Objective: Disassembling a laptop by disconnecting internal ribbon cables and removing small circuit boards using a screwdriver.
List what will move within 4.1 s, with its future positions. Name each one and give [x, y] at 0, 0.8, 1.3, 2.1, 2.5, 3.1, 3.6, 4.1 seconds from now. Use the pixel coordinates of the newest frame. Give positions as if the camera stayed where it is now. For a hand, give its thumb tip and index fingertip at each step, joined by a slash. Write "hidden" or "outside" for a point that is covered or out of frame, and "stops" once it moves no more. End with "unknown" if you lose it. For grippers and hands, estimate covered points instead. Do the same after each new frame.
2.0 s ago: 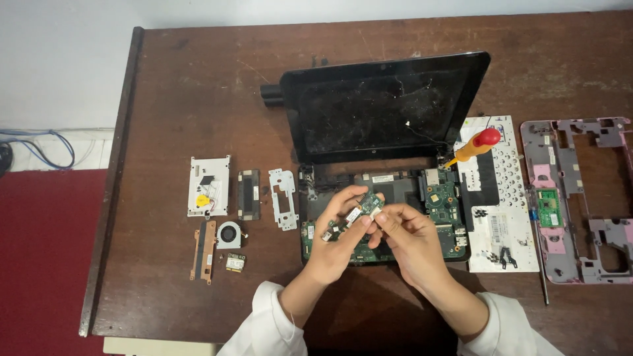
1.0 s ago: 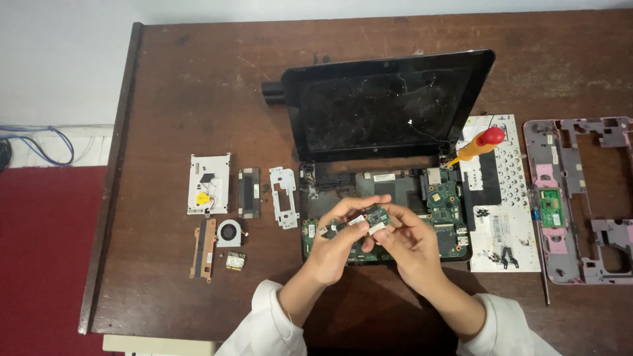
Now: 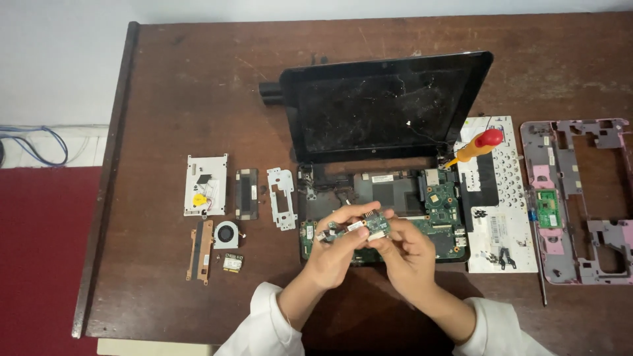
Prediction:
small green circuit board with ribbon cable: [356, 226] [344, 218] [357, 200] [396, 182] [347, 170] [332, 186] stops
left hand: [366, 229]/[377, 207] [355, 220]/[362, 194] [332, 205]/[341, 183] [324, 217]/[324, 206] [331, 225]/[327, 213] [327, 222]/[327, 204] [334, 223]/[329, 199] [334, 222]/[329, 203]
right hand: [375, 243]/[375, 227] [369, 237]/[364, 223] [395, 209]/[381, 218] [412, 192]/[406, 182] [362, 174]/[358, 165] [347, 188]/[341, 178] [347, 191]/[341, 180] [346, 195]/[341, 182]

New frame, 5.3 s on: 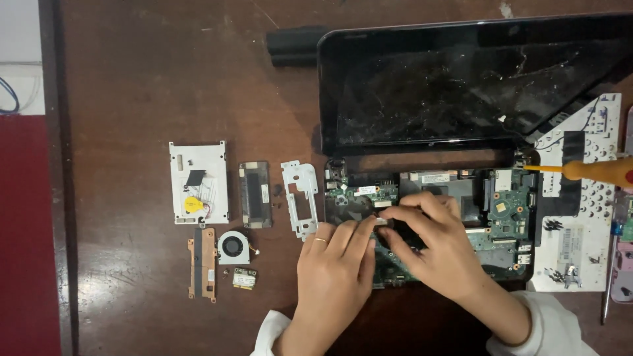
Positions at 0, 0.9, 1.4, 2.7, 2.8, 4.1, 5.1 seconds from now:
left hand: [372, 240]/[373, 217] [370, 231]/[369, 214] [371, 228]/[370, 220] [368, 225]/[371, 222] [367, 226]/[370, 222] [370, 224]/[370, 221] [372, 215]/[366, 227]

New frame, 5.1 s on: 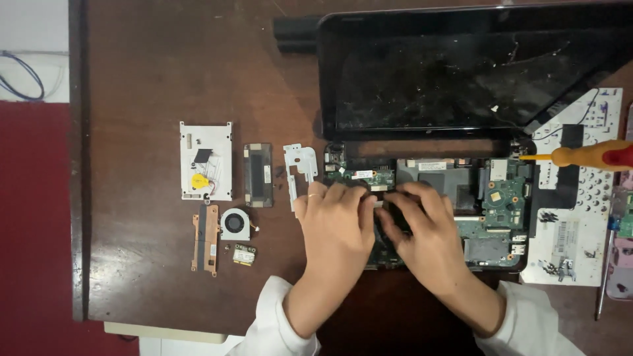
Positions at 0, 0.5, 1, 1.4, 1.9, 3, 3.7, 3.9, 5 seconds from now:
left hand: [368, 197]/[362, 209] [373, 194]/[366, 198] [370, 192]/[362, 201] [373, 195]/[363, 205] [367, 209]/[357, 206] [350, 202]/[358, 208] [361, 207]/[358, 201] [336, 193]/[326, 169] [347, 206]/[337, 173]
right hand: [383, 210]/[389, 196] [382, 209]/[388, 201] [384, 209]/[383, 202] [384, 209]/[381, 202] [382, 210]/[379, 202] [380, 212]/[376, 201] [377, 216]/[381, 203] [370, 220]/[383, 179] [378, 216]/[385, 191]

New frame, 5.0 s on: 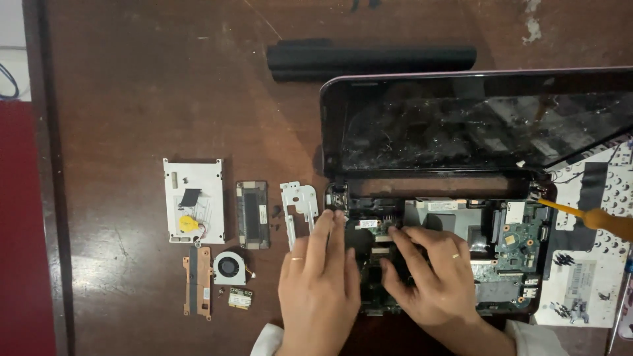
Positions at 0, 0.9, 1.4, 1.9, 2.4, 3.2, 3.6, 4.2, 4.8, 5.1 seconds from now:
left hand: [351, 250]/[339, 214] [365, 258]/[333, 216] [342, 249]/[331, 217] [358, 263]/[345, 227] [355, 260]/[347, 221] [390, 270]/[381, 238] [394, 271]/[377, 240] [382, 272]/[377, 240] [397, 302]/[396, 277] [424, 343]/[426, 331]
right hand: [384, 259]/[391, 232] [382, 256]/[390, 229] [383, 258]/[384, 228] [370, 257]/[375, 227] [385, 275]/[391, 244] [390, 275]/[402, 234] [390, 274]/[394, 235] [385, 273]/[394, 234] outside [578, 236]/outside

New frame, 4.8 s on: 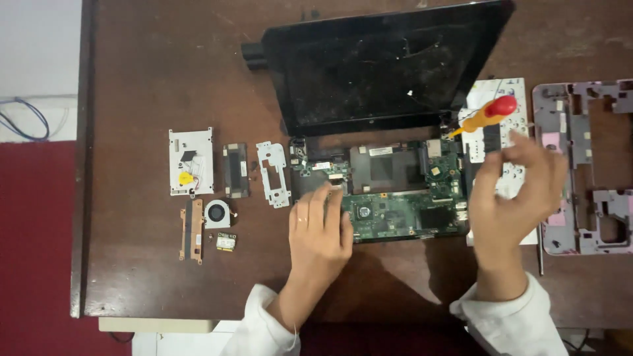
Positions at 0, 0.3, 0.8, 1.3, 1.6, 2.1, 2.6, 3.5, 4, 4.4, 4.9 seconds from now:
yellow screwdriver with red cap: [482, 119] [482, 119] [499, 119] [495, 115] [609, 92] [521, 185] [517, 220] [451, 239] stops
left hand: [342, 211]/[339, 192] [371, 253]/[372, 242] [361, 247]/[382, 235] [370, 244]/[383, 234] [370, 245]/[381, 234] [366, 245]/[376, 240] [361, 244]/[367, 239] [348, 250]/[360, 225] [340, 252]/[353, 229] [340, 254]/[353, 230] [345, 256]/[353, 229]
right hand: [502, 156]/[504, 147] [456, 138]/[517, 85] [491, 129]/[529, 96] [488, 119]/[524, 87] [597, 75]/[604, 79] [511, 181]/[566, 148] [516, 199]/[532, 168] [437, 230]/[453, 204] [431, 226]/[442, 197] stops

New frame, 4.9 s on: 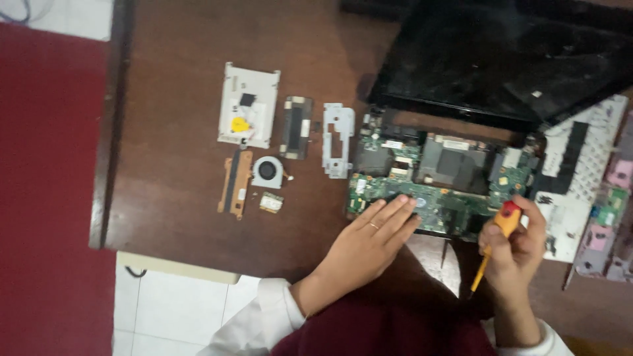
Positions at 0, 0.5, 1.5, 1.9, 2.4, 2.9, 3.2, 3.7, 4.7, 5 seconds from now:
yellow screwdriver with red cap: [497, 237] [464, 256] [434, 248] [447, 251] [445, 254] [440, 253] [455, 257] stops
small silver cooling fan: [267, 172] [267, 172] [267, 172] [267, 172] [281, 181] [363, 221] [349, 178] [372, 164] [377, 160] [377, 160]
left hand: [400, 242]/[417, 218] [410, 241]/[424, 219] [256, 185]/[244, 160] [277, 176]/[242, 163] [285, 181]/[260, 174] [363, 226]/[348, 206] [343, 188]/[339, 160] [365, 171]/[371, 143] [353, 175]/[353, 146] [262, 174]/[252, 161]
right hand: [494, 227]/[515, 203] [471, 257]/[465, 235] [429, 266]/[444, 243] [432, 256]/[448, 238] [443, 261]/[462, 241] [459, 247]/[466, 229] [411, 216]/[417, 191] [402, 189]/[394, 193] [401, 188]/[396, 185] [406, 183]/[396, 184]

